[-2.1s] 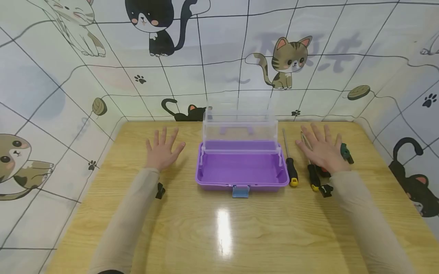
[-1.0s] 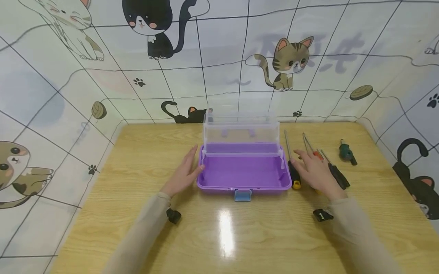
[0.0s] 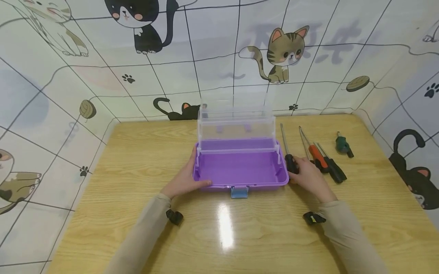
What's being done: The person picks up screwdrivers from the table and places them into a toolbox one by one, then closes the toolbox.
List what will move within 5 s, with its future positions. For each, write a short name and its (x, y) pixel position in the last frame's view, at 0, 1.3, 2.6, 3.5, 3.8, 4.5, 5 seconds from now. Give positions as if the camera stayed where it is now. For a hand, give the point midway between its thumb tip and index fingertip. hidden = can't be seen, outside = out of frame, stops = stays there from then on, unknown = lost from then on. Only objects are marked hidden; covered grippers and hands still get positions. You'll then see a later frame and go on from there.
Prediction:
long screwdriver with black and yellow handle: (289, 158) (295, 150) (310, 142) (318, 135) (313, 132) (286, 137) (275, 144)
right hand: (292, 163) (302, 156) (317, 145) (326, 140) (323, 138) (298, 141) (287, 147)

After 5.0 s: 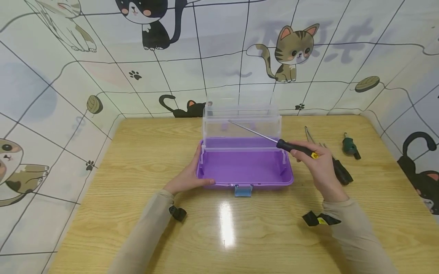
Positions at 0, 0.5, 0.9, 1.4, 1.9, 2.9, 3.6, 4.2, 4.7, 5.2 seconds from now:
long screwdriver with black and yellow handle: (281, 144) (273, 152) (267, 159) (262, 165) (255, 171) (251, 174) (252, 175) (252, 176) stops
right hand: (294, 147) (285, 153) (279, 160) (274, 166) (267, 170) (262, 174) (263, 176) (264, 176) (264, 179) (261, 173)

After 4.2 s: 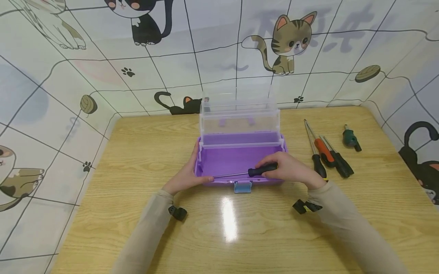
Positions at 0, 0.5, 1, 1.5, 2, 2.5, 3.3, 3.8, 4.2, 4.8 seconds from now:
right hand: (263, 173) (263, 175) (259, 169) (263, 167) (269, 165) (276, 161) (299, 155) (310, 153) (321, 148) (327, 147)

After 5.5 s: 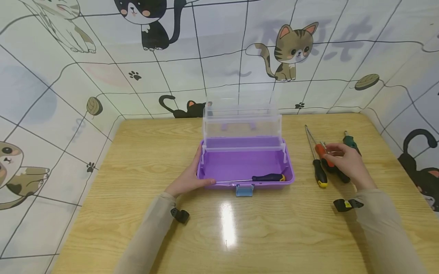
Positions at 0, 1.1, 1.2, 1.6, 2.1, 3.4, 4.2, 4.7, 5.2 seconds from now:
screwdriver with red-orange handle: (319, 148) (315, 147) (315, 147) (315, 145) (321, 140) (316, 135) (307, 136) (301, 138) (293, 140)
right hand: (328, 150) (320, 150) (319, 149) (321, 148) (330, 143) (327, 140) (319, 140) (313, 142) (305, 143)

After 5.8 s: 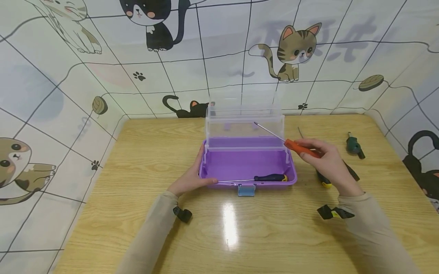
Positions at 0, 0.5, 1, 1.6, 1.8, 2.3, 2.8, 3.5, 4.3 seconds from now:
screwdriver with red-orange handle: (289, 143) (285, 147) (280, 149) (277, 150) (275, 150) (270, 151) (266, 154) (257, 161) (249, 166)
right hand: (300, 147) (297, 150) (293, 152) (289, 153) (287, 152) (283, 152) (279, 155) (271, 162) (261, 165)

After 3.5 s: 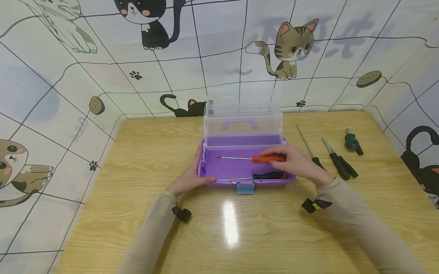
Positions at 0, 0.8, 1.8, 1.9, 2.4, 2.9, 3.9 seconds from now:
screwdriver with red-orange handle: (255, 159) (247, 164) (246, 161) stops
right hand: (269, 160) (259, 164) (264, 163) (266, 164) (274, 159) (282, 154) (295, 151)

